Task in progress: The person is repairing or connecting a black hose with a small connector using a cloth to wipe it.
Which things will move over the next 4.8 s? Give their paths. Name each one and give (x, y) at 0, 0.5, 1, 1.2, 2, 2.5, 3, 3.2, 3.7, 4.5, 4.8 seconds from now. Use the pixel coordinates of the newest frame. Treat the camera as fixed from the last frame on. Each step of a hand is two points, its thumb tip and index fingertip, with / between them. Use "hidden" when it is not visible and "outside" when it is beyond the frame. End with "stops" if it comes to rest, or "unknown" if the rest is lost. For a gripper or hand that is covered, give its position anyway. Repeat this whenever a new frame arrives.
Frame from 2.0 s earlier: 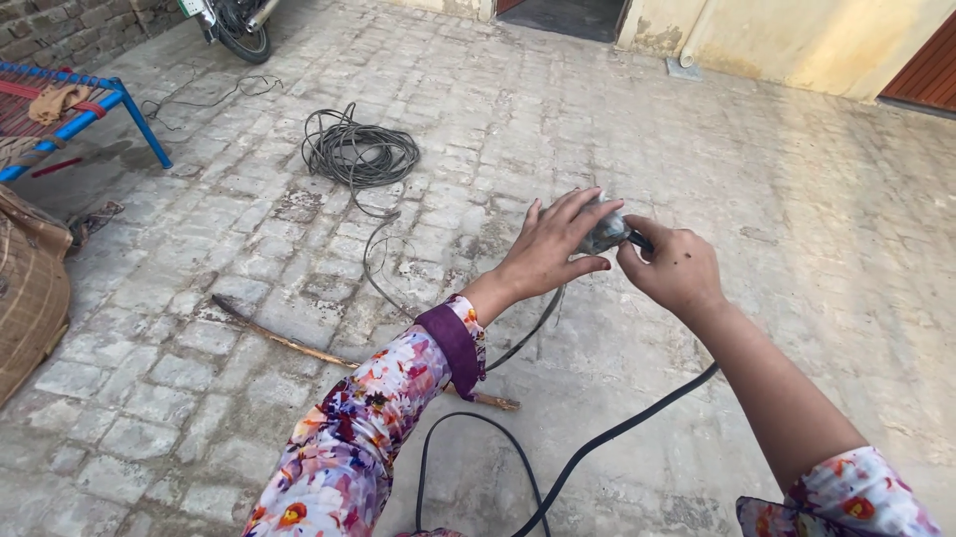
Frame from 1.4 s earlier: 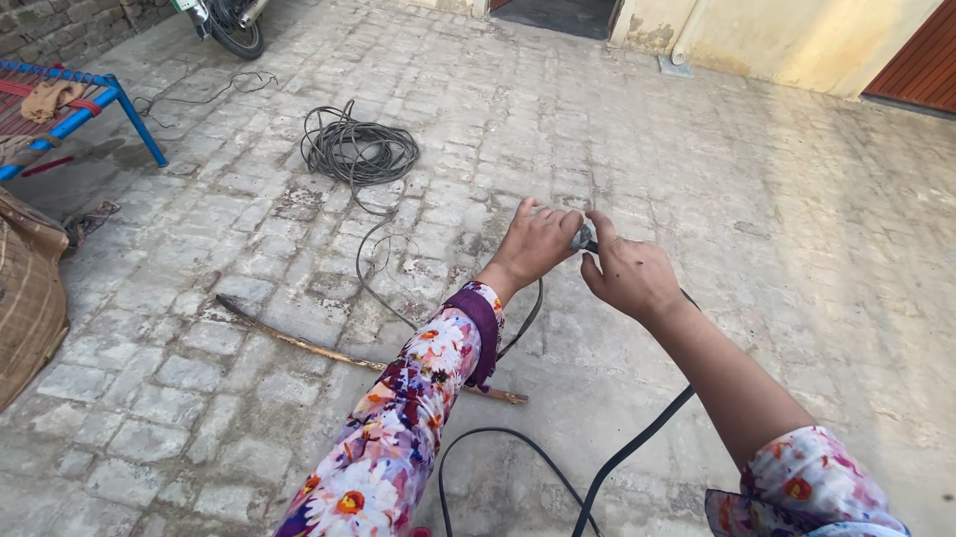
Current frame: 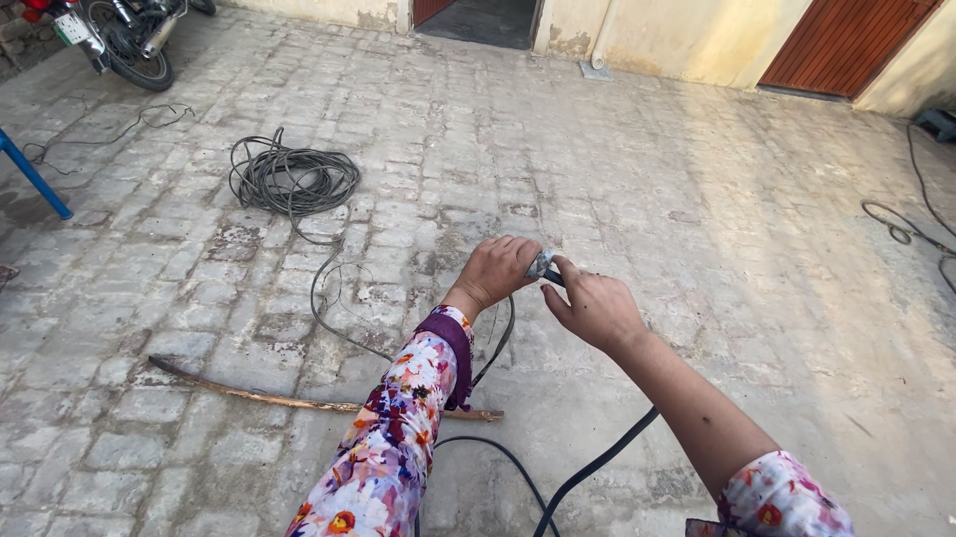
black hose: (556, 277) (557, 266) (554, 251) (553, 256) (569, 263) (579, 270) (563, 280) (559, 280) (555, 279) (547, 275) (545, 276)
small grey cloth: (538, 265) (539, 251) (529, 236) (525, 240) (527, 242) (568, 257) (549, 270) (548, 269) (541, 264) (529, 257) (525, 257)
left hand: (539, 273)/(533, 251) (537, 260)/(533, 234) (526, 250)/(521, 226) (521, 256)/(517, 229) (526, 258)/(518, 235) (567, 254)/(564, 246) (552, 268)/(555, 256) (548, 269)/(549, 254) (539, 272)/(539, 251) (529, 268)/(527, 249) (523, 268)/(521, 247)
right hand: (547, 289)/(559, 258) (549, 278)/(563, 267) (561, 264)/(575, 263) (563, 270)/(574, 265) (584, 285)/(599, 283) (575, 253)/(578, 287) (556, 256)/(559, 294) (555, 256)/(555, 295) (557, 258)/(556, 295) (556, 265)/(558, 301) (555, 267)/(557, 301)

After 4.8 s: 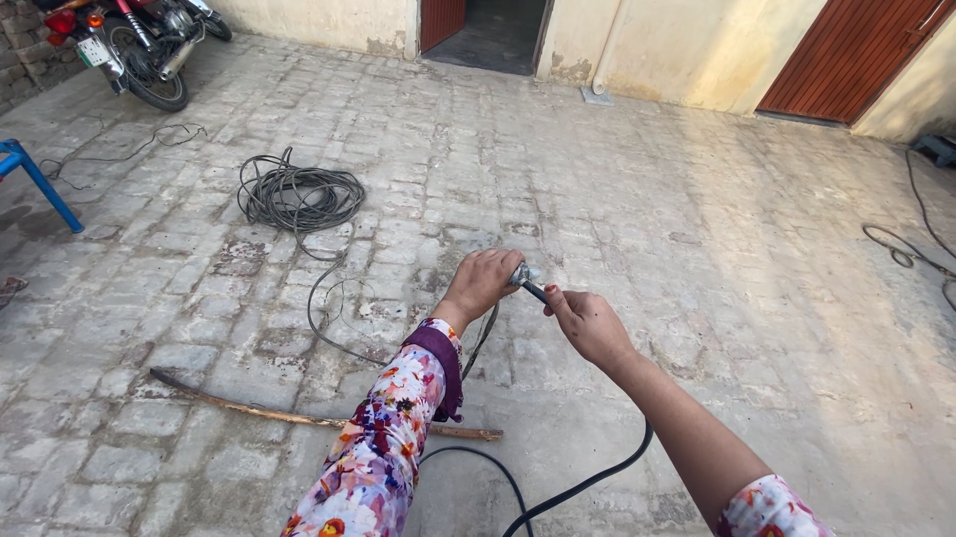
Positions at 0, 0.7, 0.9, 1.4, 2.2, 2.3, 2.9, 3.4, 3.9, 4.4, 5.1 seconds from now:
black hose: (539, 294) (554, 294) (577, 318) (626, 392) (621, 399) (621, 399) (550, 301) (540, 293) (568, 290) (561, 295) (543, 296)
small grey cloth: (520, 274) (526, 270) (543, 276) (556, 291) (543, 288) (543, 287) (536, 282) (520, 275) (539, 269) (556, 281) (535, 282)
left hand: (517, 285)/(516, 265) (524, 281)/(523, 264) (542, 284)/(537, 276) (561, 292)/(555, 285) (540, 294)/(535, 278) (539, 294)/(534, 278) (532, 293)/(525, 274) (520, 281)/(514, 269) (532, 275)/(527, 261) (546, 281)/(544, 272) (522, 278)/(522, 269)
right hand: (548, 285)/(550, 319) (568, 292)/(565, 326) (584, 280)/(564, 330) (565, 271)/(563, 317) (561, 278)/(561, 330) (562, 279)/(561, 330) (559, 285)/(566, 335) (552, 293)/(568, 336) (566, 300)/(589, 327) (554, 290)/(567, 307) (533, 304)/(554, 308)

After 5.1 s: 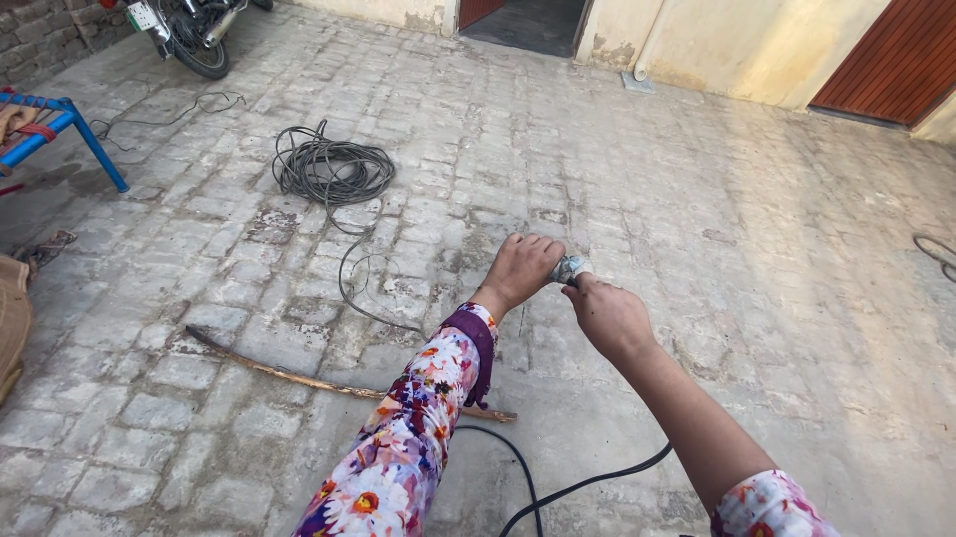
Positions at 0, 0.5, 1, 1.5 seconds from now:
black hose: (575, 283) (567, 283) (560, 280) (605, 280)
small grey cloth: (568, 268) (556, 266) (547, 261) (580, 261)
left hand: (554, 264)/(555, 255) (547, 265)/(547, 253) (541, 262)/(539, 250) (575, 261)/(573, 259)
right hand: (566, 290)/(586, 296) (561, 292)/(582, 300) (553, 300)/(576, 302) (597, 294)/(610, 290)

